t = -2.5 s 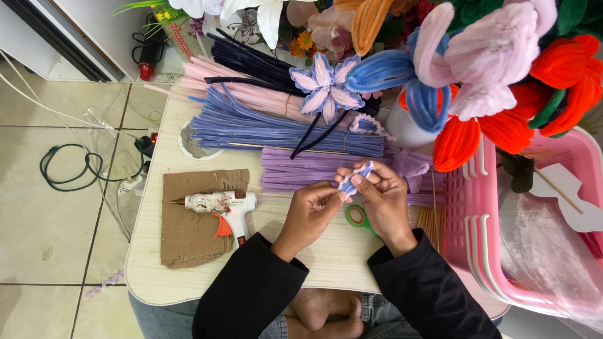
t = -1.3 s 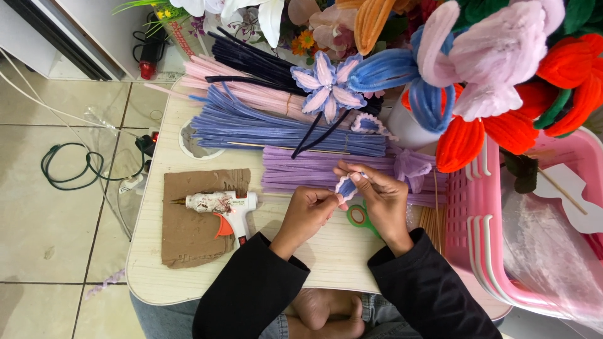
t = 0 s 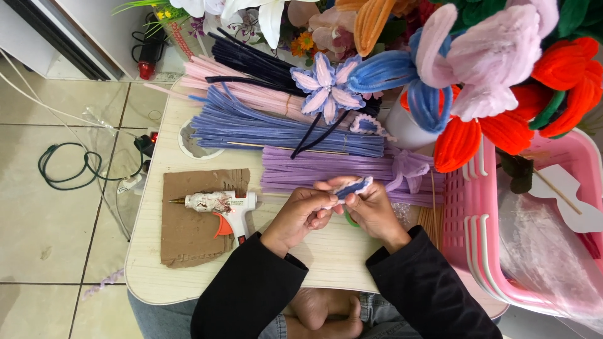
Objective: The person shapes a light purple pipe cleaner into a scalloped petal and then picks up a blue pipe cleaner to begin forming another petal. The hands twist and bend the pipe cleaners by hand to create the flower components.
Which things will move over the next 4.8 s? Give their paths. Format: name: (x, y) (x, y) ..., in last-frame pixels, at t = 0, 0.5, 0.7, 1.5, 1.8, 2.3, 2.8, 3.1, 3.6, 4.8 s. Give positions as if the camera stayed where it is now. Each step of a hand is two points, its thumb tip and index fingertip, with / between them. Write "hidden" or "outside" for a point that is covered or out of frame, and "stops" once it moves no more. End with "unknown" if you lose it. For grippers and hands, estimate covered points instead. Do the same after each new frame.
blue pipe cleaner petal with pale scalloped edge: (351, 189) (344, 189) (344, 187) (347, 177) (346, 177) (347, 176) (347, 175) (342, 177) (340, 185) (333, 184)
left hand: (339, 198)/(339, 206) (337, 200)/(340, 206) (339, 199)/(342, 211) (336, 193)/(342, 204) (338, 195)/(343, 206) (337, 188)/(337, 211) (336, 188)/(338, 209) (331, 195)/(335, 209) (335, 191)/(336, 181) (327, 184)/(328, 178)
right hand: (344, 196)/(329, 179) (349, 175)/(337, 170) (350, 174)/(341, 168) (341, 176)/(339, 156) (340, 178)/(339, 160) (337, 179)/(332, 166) (334, 179)/(331, 166) (350, 170)/(348, 153) (346, 176)/(344, 162) (336, 182)/(336, 176)

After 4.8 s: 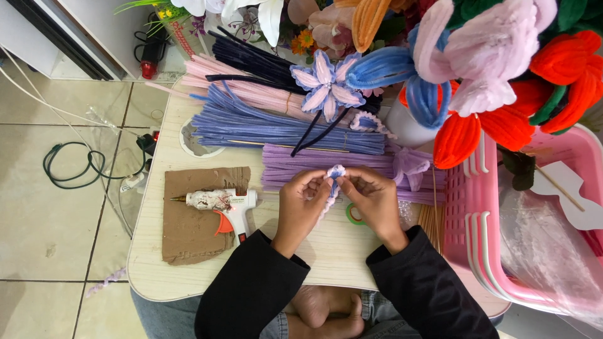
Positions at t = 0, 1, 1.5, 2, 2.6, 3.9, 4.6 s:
blue pipe cleaner petal with pale scalloped edge: (334, 182) (331, 182) (334, 181) (333, 179) (334, 180) (322, 169) (342, 166)
right hand: (337, 180)/(337, 173) (337, 187)/(336, 180) (337, 185)/(336, 180) (336, 184)/(338, 175) (344, 177)/(338, 171) (331, 194)/(334, 186) (339, 191)/(333, 196)

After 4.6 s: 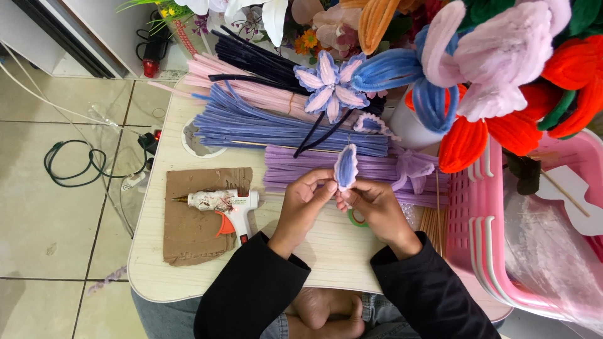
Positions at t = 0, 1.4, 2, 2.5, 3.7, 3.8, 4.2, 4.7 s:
blue pipe cleaner petal with pale scalloped edge: (346, 169) (324, 180) (331, 186) (333, 189) (323, 169) (318, 167) (319, 165) (320, 151)
blue pipe cleaner petal with pale scalloped edge: (370, 124) (370, 124) (370, 124) (370, 124) (370, 124) (370, 124) (363, 125) (377, 160)
left hand: (340, 184)/(342, 172) (309, 168)/(313, 167) (313, 171)/(317, 173) (312, 170)/(322, 175) (330, 178)/(329, 169) (328, 173)/(326, 166) (337, 181)/(326, 166) (336, 165)/(331, 152)
right hand: (342, 193)/(336, 198) (339, 187)/(339, 180) (349, 184)/(347, 182) (350, 187)/(347, 186) (363, 165)/(354, 157) (385, 149)/(376, 132) (382, 147)/(376, 126) (374, 171)/(356, 140)

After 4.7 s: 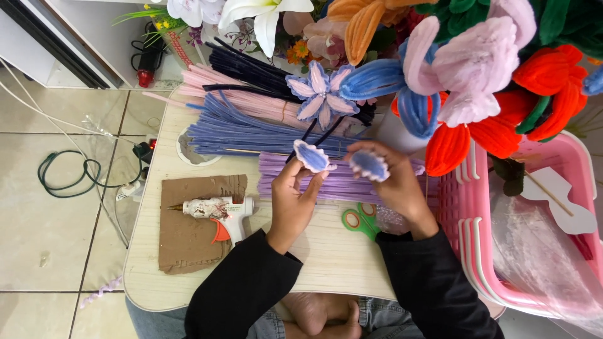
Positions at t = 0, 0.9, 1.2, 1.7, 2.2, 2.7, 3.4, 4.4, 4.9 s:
blue pipe cleaner petal with pale scalloped edge: (313, 157) (323, 169) (320, 172) (322, 168) (330, 177) (323, 178) (321, 169) (325, 219) (325, 219)
blue pipe cleaner petal with pale scalloped edge: (368, 165) (351, 155) (350, 162) (351, 160) (354, 160) (353, 165) (351, 162) (334, 183) (334, 183)
left hand: (329, 171)/(323, 158) (336, 174)/(329, 168) (336, 177)/(328, 168) (338, 178)/(330, 172) (337, 180)/(331, 171) (339, 183)/(336, 173) (335, 182)/(339, 174) (305, 180)/(286, 157) (300, 181)/(290, 151)
right hand: (366, 176)/(348, 146) (336, 171)/(339, 163) (338, 176)/(338, 171) (353, 171)/(347, 182) (352, 170)/(352, 164) (344, 182)/(346, 168) (354, 165)/(351, 159) (343, 145)/(340, 136) (284, 138)/(277, 131)

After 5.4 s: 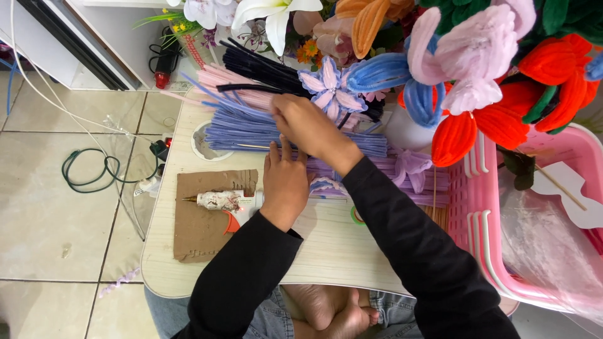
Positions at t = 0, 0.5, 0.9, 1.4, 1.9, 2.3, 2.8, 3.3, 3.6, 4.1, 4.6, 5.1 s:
single blue pipe cleaner: (267, 116) (294, 140) (297, 177) (316, 197) (316, 204) (316, 206) (311, 174) (347, 166) (346, 165) (354, 164) stops
left hand: (312, 175)/(301, 146) (293, 152)/(291, 120) (258, 124)/(276, 118) (319, 152)/(326, 145) (332, 163)/(340, 158) (335, 167)/(343, 162) (338, 197)/(332, 176) (328, 194)/(320, 190) (326, 191)/(318, 189) (326, 192)/(319, 195) (321, 190)/(313, 199) (318, 192)/(315, 198)
right hand: (280, 119)/(280, 120) (309, 148)/(300, 141) (370, 187)/(365, 179) (365, 150)/(364, 146) (370, 152)/(370, 138) (371, 153)/(369, 143) (400, 136)/(394, 139) (403, 134)/(398, 136) (403, 135)/(399, 136) (400, 136)/(395, 137) stops

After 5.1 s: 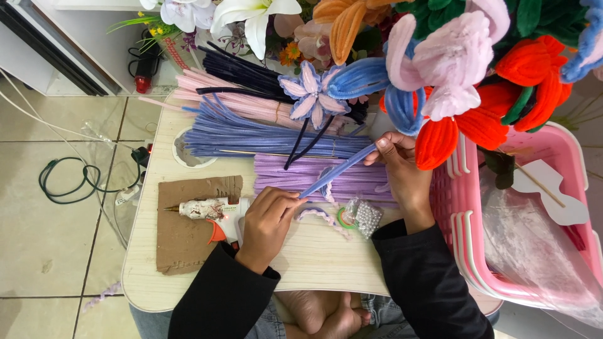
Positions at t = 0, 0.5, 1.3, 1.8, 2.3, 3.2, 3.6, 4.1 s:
single blue pipe cleaner: (336, 170) (337, 170) (336, 169) (335, 154) (318, 139) (327, 136) (328, 139) (319, 140)
left hand: (303, 198)/(300, 204) (305, 199)/(290, 216) (301, 195)/(287, 216) (289, 171)/(280, 161) (274, 136)/(260, 131) (280, 128)/(271, 126) (280, 131)/(279, 129) (275, 129)/(273, 125)
right hand: (380, 138)/(376, 140) (380, 138)/(377, 139) (382, 138)/(378, 140) (393, 135)/(390, 136) (375, 143)/(375, 145) (387, 140)/(386, 144) (383, 144)/(386, 144) (364, 156)/(367, 152)

